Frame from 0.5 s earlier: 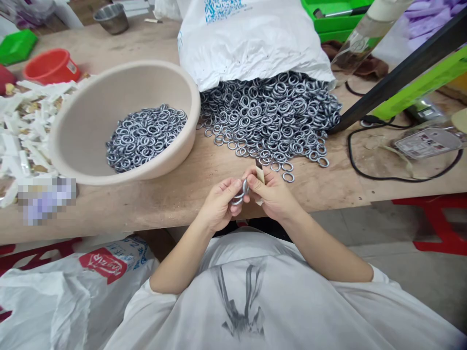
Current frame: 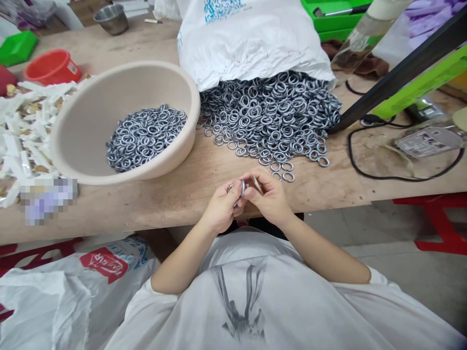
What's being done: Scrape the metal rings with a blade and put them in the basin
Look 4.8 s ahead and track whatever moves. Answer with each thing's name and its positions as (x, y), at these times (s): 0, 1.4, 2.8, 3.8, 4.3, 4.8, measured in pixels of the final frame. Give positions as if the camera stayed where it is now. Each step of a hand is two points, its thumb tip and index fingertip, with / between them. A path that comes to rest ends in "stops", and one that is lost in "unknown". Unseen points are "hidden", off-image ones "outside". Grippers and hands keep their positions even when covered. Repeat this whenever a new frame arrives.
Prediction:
small blade with white handle: (257, 183) (265, 153) (258, 157) (243, 189) (242, 192) (227, 152)
handful of metal rings: (237, 192) (228, 191) (238, 198) (233, 188) (235, 189) (207, 199)
left hand: (246, 180)/(242, 194) (237, 183)/(237, 182) (244, 185)/(243, 203) (237, 175)/(230, 195) (243, 188)/(234, 206) (211, 187)/(214, 187)
right hand: (240, 187)/(240, 184) (258, 157)/(262, 159) (249, 161)/(255, 162) (238, 191)/(249, 199) (238, 190)/(253, 201) (232, 151)/(233, 151)

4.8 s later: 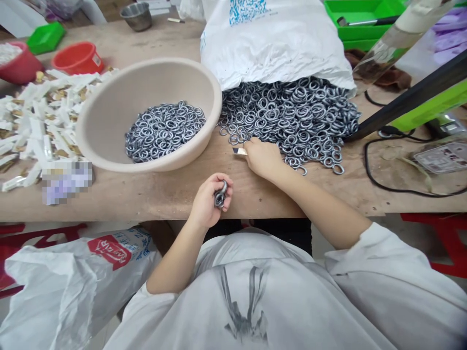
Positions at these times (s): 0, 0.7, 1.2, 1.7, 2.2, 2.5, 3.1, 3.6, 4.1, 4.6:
small blade with white handle: (240, 152) (267, 181) (268, 184) (264, 169) (267, 150) (271, 173) (264, 190) (270, 165) (266, 169) (275, 182)
handful of metal rings: (220, 195) (248, 199) (249, 197) (254, 211) (226, 196) (248, 198) (253, 193) (252, 200) (238, 197) (248, 198)
left hand: (226, 184)/(228, 184) (258, 176)/(254, 188) (261, 181)/(252, 197) (266, 195)/(255, 214) (233, 177)/(236, 185) (254, 175)/(258, 193) (259, 180)/(251, 196) (259, 190)/(251, 204) (242, 172)/(250, 187) (257, 174)/(256, 191)
right hand: (246, 152)/(245, 151) (255, 184)/(251, 174) (259, 185)/(261, 190) (262, 170)/(273, 185) (254, 155)/(258, 161) (256, 174)/(257, 180) (262, 194)/(271, 202) (260, 166)/(266, 172) (250, 168)/(251, 179) (261, 181)/(251, 180)

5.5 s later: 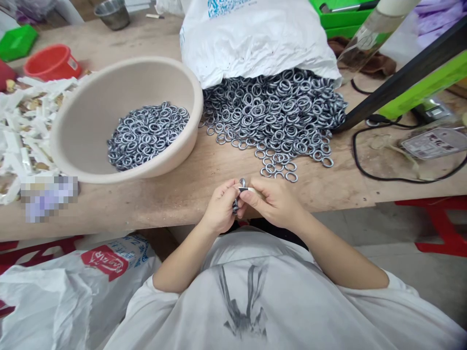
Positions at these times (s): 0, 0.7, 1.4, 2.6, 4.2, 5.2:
small blade with white handle: (247, 190) (260, 158) (258, 182) (258, 171) (261, 150) (272, 154)
handful of metal rings: (237, 199) (226, 196) (236, 195) (231, 192) (115, 102) hidden
left hand: (247, 186)/(240, 197) (229, 175)/(234, 184) (245, 176)/(240, 189) (234, 171)/(235, 185) (148, 117)/(145, 120) (198, 215)/(215, 208)
right hand: (242, 187)/(254, 199) (242, 160)/(250, 172) (243, 189)/(247, 184) (246, 171)/(255, 184) (249, 152)/(254, 154) (253, 155)/(262, 161)

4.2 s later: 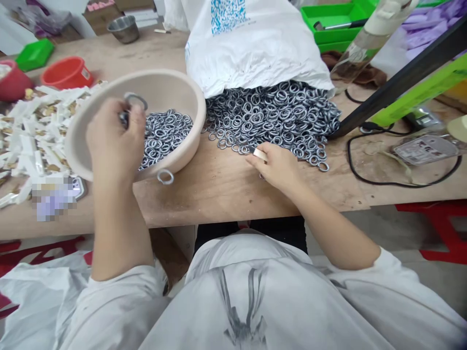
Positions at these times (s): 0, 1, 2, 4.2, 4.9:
small blade with white handle: (260, 155) (270, 159) (268, 177) (261, 178) (246, 193)
handful of metal rings: hidden (257, 160) (253, 178) (242, 181) (238, 187)
left hand: (157, 124)/(153, 126) (199, 216)/(216, 209) unknown
right hand: (248, 157)/(254, 159) (252, 159)/(261, 166) (254, 176)/(254, 182) (241, 181)/(247, 186) (242, 194)/(246, 200)

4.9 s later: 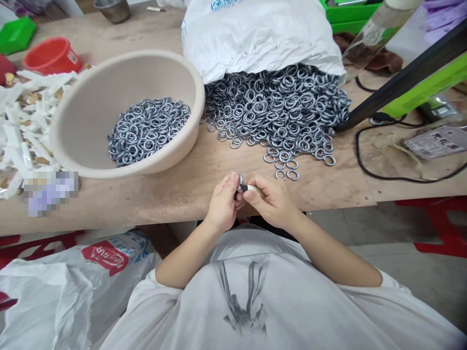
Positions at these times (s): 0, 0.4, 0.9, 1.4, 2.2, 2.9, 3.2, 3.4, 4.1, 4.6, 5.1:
small blade with white handle: (248, 188) (249, 189) (269, 157) (258, 176) (272, 151) (258, 177) (261, 175) (252, 188) (270, 148) (253, 178) (280, 168)
handful of metal rings: (239, 182) (243, 185) (236, 188) (242, 182) (234, 191) (246, 183) (243, 186) (244, 186) (234, 195) hidden hidden
metal ring: hidden hidden hidden hidden hidden hidden hidden (271, 152) (258, 181) (251, 200) hidden
left hand: (241, 170)/(238, 188) (245, 177)/(242, 195) (241, 179)/(243, 177) (245, 174)/(244, 190) (242, 176)/(237, 201) (248, 176)/(247, 186) (247, 178)/(244, 193) (247, 178)/(243, 192) (240, 180)/(244, 181) (248, 176)/(246, 192) (238, 164)/(238, 178)
right hand: (244, 190)/(248, 195) (245, 188)/(260, 200) (270, 160)/(270, 160) (247, 175)/(250, 181) (265, 156)/(270, 155) (243, 175)/(248, 182) (253, 179)/(260, 188) (249, 190)/(268, 202) (265, 153)/(269, 159) (242, 182)/(243, 182) (274, 166)/(273, 166)

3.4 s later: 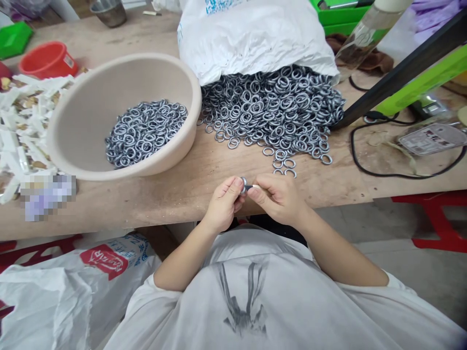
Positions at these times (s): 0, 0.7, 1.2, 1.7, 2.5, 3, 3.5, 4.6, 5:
small blade with white handle: (250, 188) (268, 148) (252, 178) (278, 168) (279, 169) (269, 172) (278, 168) stops
handful of metal rings: (242, 186) (232, 195) hidden hidden hidden hidden hidden hidden hidden
metal ring: (268, 152) (256, 181) (249, 199) hidden hidden hidden hidden hidden hidden
metal ring: hidden hidden hidden hidden (261, 182) (253, 190) (226, 182) (244, 230) (241, 233)
left hand: (245, 178)/(241, 192) (239, 180)/(242, 181) (246, 176)/(244, 192) (235, 165)/(237, 179) (257, 184)/(256, 184) (254, 187)/(253, 194) (224, 179)/(228, 186) (244, 229)/(240, 236) (239, 233)/(236, 238)
right hand: (247, 190)/(266, 201) (263, 153)/(267, 159) (240, 181)/(241, 182) (272, 166)/(271, 166) (265, 177)/(268, 186) (255, 184)/(257, 188) (262, 206)/(255, 202) (233, 221)/(234, 212) (244, 225)/(243, 221)

